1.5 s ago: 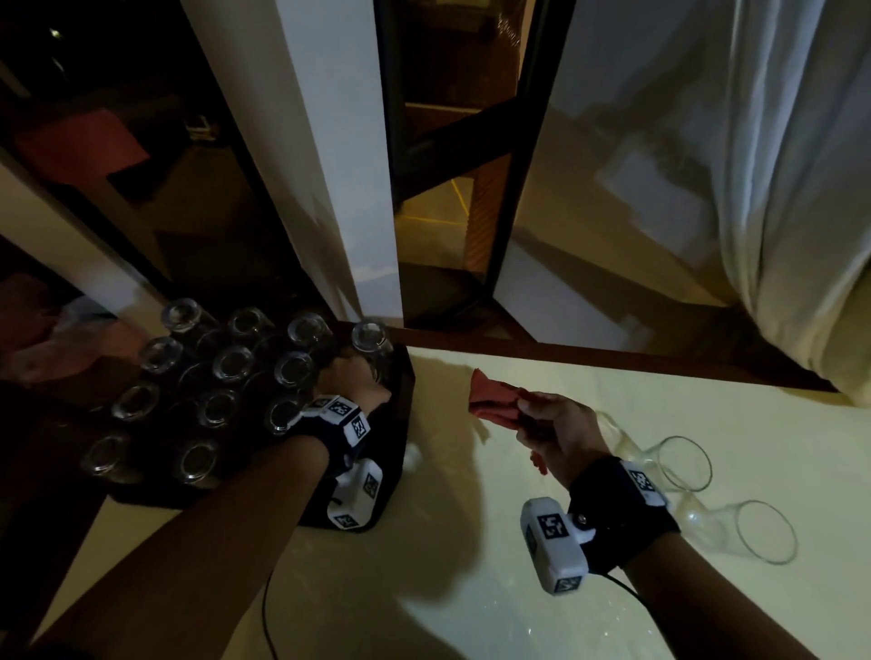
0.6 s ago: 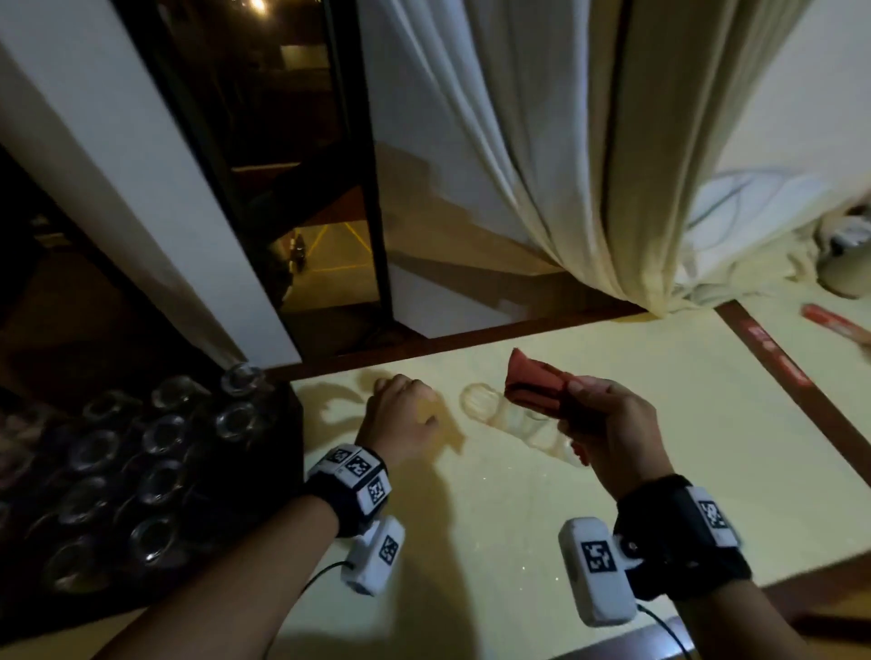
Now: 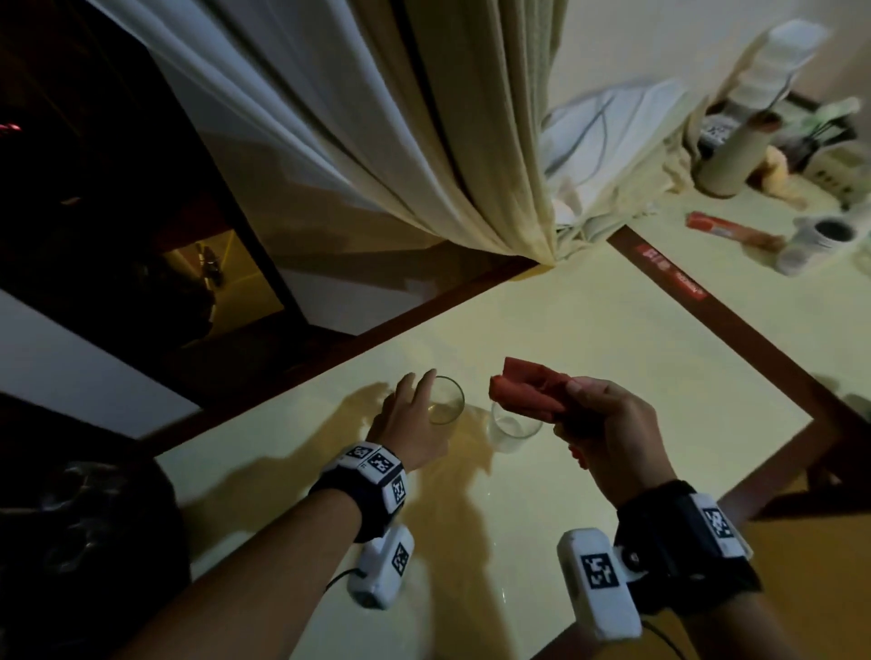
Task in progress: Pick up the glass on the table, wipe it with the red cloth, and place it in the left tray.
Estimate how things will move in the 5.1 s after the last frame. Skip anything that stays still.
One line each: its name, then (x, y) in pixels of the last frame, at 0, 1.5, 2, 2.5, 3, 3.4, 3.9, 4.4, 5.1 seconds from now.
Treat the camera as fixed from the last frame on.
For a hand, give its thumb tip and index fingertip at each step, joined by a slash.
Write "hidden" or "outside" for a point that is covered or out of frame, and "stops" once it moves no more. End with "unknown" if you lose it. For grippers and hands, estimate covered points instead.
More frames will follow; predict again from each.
red cloth: (533, 392) (265, 574) (276, 541) (220, 558) (214, 553) (206, 573) (158, 555) (157, 573) (159, 546)
clear drinking glass: (438, 404) (221, 617) (174, 635) (194, 612) (173, 626) (186, 608) (140, 593) (118, 614) (137, 603)
left hand: (443, 440)/(433, 370) (218, 567)/(164, 525) (152, 588)/(112, 541) (167, 560)/(146, 514) (134, 570)/(111, 522) (39, 583)/(127, 518) (36, 588)/(83, 492) (33, 604)/(92, 514) (57, 617)/(107, 493)
right hand: (570, 391)/(562, 384) (213, 621)/(256, 551) (279, 514)/(268, 505) (224, 544)/(186, 517) (216, 534)/(183, 523) (198, 535)/(170, 530) (133, 527)/(124, 512) (146, 552)/(111, 545) (132, 537)/(127, 523)

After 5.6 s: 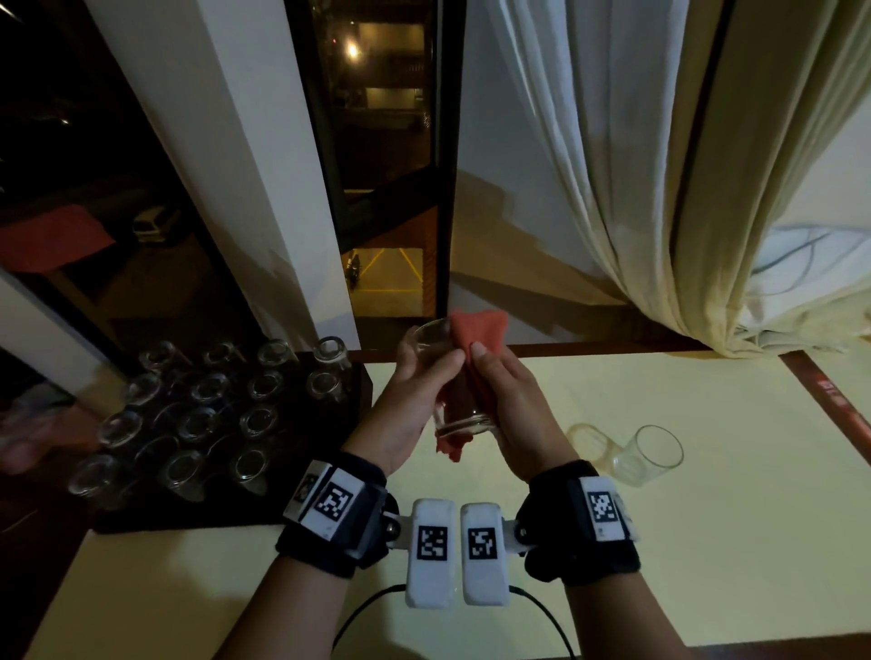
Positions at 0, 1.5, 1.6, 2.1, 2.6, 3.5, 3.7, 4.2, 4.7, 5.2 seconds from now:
red cloth: (475, 358) (467, 372) (475, 368) (473, 373) (468, 382) (465, 383) (473, 371) (479, 367) (488, 370) (496, 366)
clear drinking glass: (456, 380) (456, 371) (466, 367) (463, 368) (455, 383) (456, 383) (463, 374) (464, 369) (471, 363) (482, 372)
left hand: (456, 347)/(446, 320) (472, 339)/(442, 315) (467, 338)/(446, 322) (458, 347)/(428, 316) (459, 347)/(412, 315) (466, 340)/(447, 320) (446, 340)/(459, 325) (482, 338)/(454, 305) (489, 326)/(473, 312) (471, 341)/(460, 319)
right hand: (478, 344)/(455, 340) (483, 339)/(462, 313) (497, 336)/(465, 315) (492, 338)/(471, 310) (479, 347)/(465, 313) (482, 349)/(461, 321) (492, 337)/(476, 307) (501, 328)/(489, 296) (510, 332)/(478, 306) (514, 328)/(479, 314)

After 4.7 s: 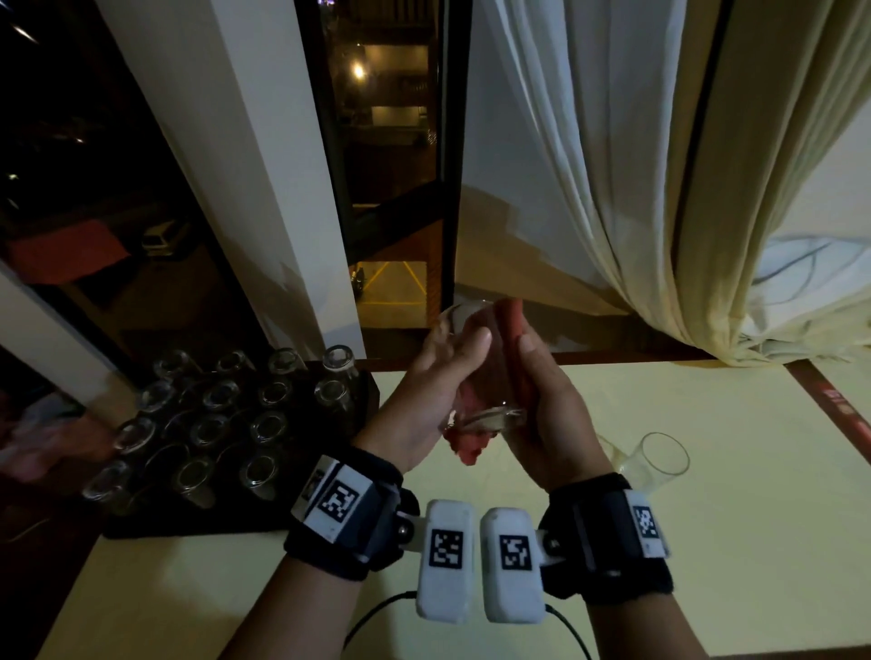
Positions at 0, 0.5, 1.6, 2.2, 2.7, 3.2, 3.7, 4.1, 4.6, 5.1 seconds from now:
red cloth: (495, 374) (503, 371) (497, 378) (516, 365) (527, 334) (507, 339) (513, 338) (516, 342) (515, 335) (522, 339)
clear drinking glass: (479, 367) (490, 376) (486, 360) (488, 339) (492, 347) (470, 341) (479, 354) (480, 340) stops
left hand: (496, 331)/(481, 318) (479, 346)/(468, 325) (479, 326)/(495, 337) (498, 355)/(480, 320) (507, 379)/(484, 320) (486, 365)/(463, 311) (487, 382)/(478, 323) (495, 367)/(483, 307) (505, 359)/(483, 301) (511, 361)/(492, 307)
right hand: (516, 337)/(485, 313) (520, 333)/(486, 321) (520, 341)/(481, 328) (544, 329)/(492, 327) (547, 300)/(513, 301) (522, 313)/(498, 304) (535, 319)/(498, 315) (540, 310)/(505, 307) (533, 310)/(513, 294) (539, 310)/(515, 296)

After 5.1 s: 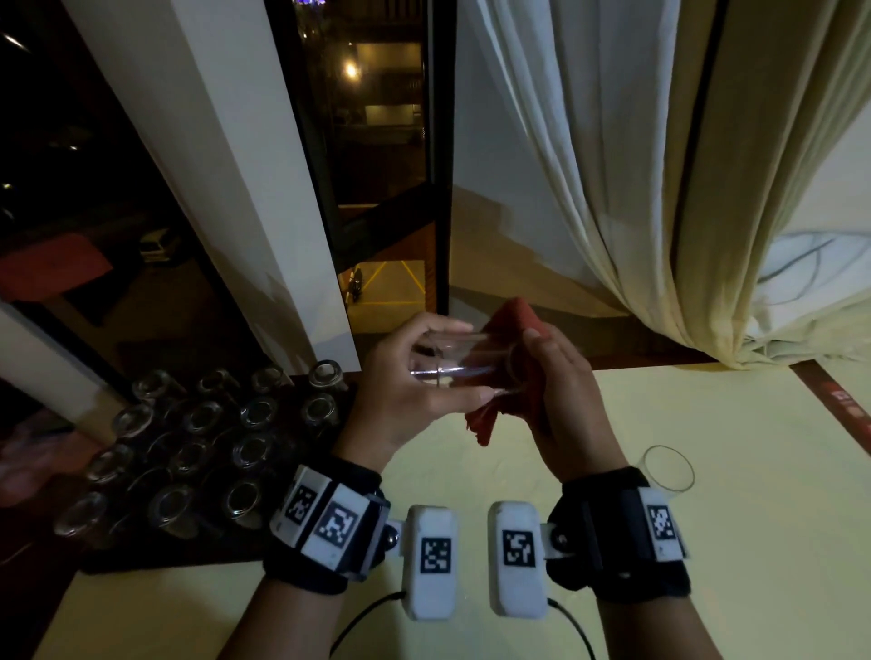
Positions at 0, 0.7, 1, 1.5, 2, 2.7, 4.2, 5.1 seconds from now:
red cloth: (512, 361) (509, 358) (507, 367) (509, 359) (498, 364) (504, 382) (499, 372) (519, 375)
clear drinking glass: (467, 363) (472, 365) (467, 371) (466, 368) (458, 361) (459, 365) (461, 343) (438, 354)
left hand: (497, 392)/(476, 331) (508, 399)/(487, 331) (496, 399)/(477, 334) (502, 396)/(476, 334) (486, 394)/(461, 328) (482, 398)/(464, 339) (484, 336)/(487, 315) (456, 366)/(428, 330)
right hand: (529, 329)/(503, 314) (519, 329)/(500, 313) (517, 332)/(496, 317) (514, 344)/(501, 318) (512, 327)/(490, 312) (514, 328)/(486, 323) (470, 390)/(472, 335) (547, 333)/(513, 343)

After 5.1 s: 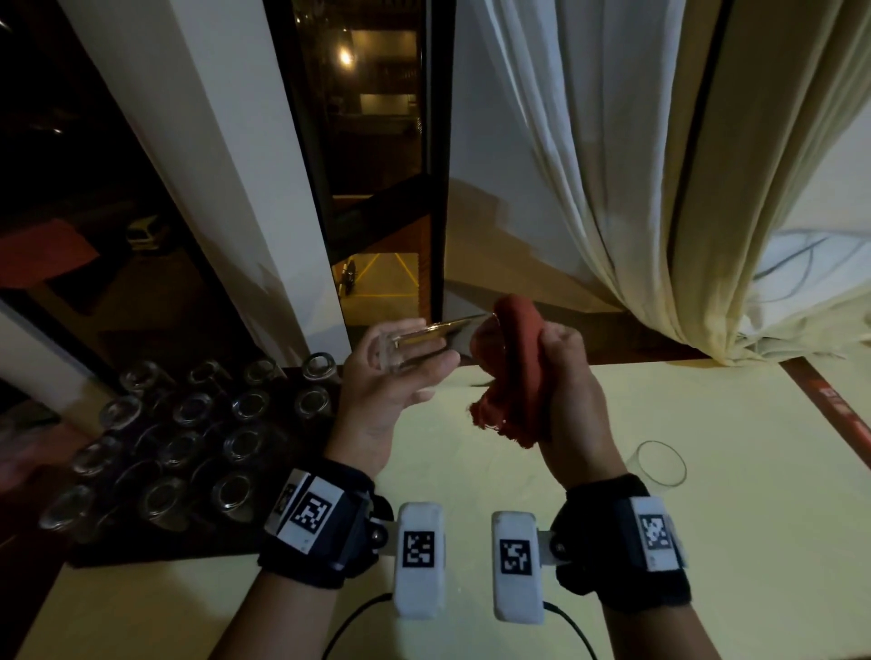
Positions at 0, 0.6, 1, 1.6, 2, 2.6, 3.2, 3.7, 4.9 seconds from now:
red cloth: (517, 370) (528, 370) (504, 368) (469, 364) (467, 361) (472, 374) (467, 372) (470, 373) (476, 386)
clear drinking glass: (435, 348) (450, 357) (447, 355) (450, 361) (456, 361) (456, 367) (451, 373) (457, 371) (469, 383)
left hand: (454, 361)/(425, 324) (460, 361)/(438, 325) (458, 360)/(437, 324) (465, 371)/(437, 322) (479, 382)/(441, 323) (453, 367)/(451, 349) (458, 379)/(446, 339) (479, 383)/(449, 348) (477, 424)/(467, 356)
right hand: (547, 328)/(511, 338) (518, 361)/(546, 332) (517, 383)/(504, 338) (484, 399)/(477, 348) (477, 401)/(478, 352) (482, 378)/(491, 349) (470, 393)/(471, 358) (482, 401)/(482, 367) (485, 415)/(478, 377)

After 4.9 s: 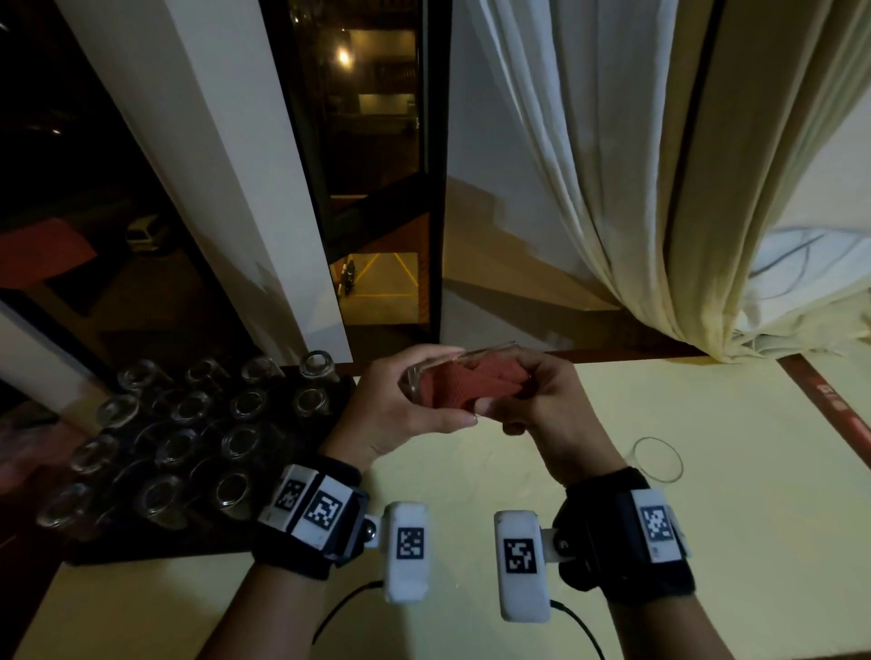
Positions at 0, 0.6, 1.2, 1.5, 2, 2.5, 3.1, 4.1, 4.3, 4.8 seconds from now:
red cloth: (471, 381) (474, 376) (479, 378) (474, 370) (475, 370) (476, 378) (488, 370) (452, 402) (453, 434) (486, 453)
clear drinking glass: (464, 378) (466, 373) (470, 377) (463, 366) (466, 367) (468, 372) (476, 363) (441, 400) (428, 438) (303, 480)
left hand: (472, 419)/(462, 351) (473, 410)/(457, 335) (479, 418)/(463, 342) (469, 388)/(453, 344) (479, 402)/(457, 340) (478, 416)/(459, 342) (467, 372)/(457, 355) (457, 426)/(435, 385) (445, 468)/(422, 411) (311, 494)/(294, 454)
right hand: (480, 410)/(473, 372) (475, 397)/(473, 365) (487, 404)/(477, 366) (477, 402)/(479, 365) (481, 399)/(480, 364) (486, 392)/(479, 366) (491, 401)/(494, 365) (466, 439)/(457, 400) (464, 465)/(464, 434) (493, 468)/(495, 446)

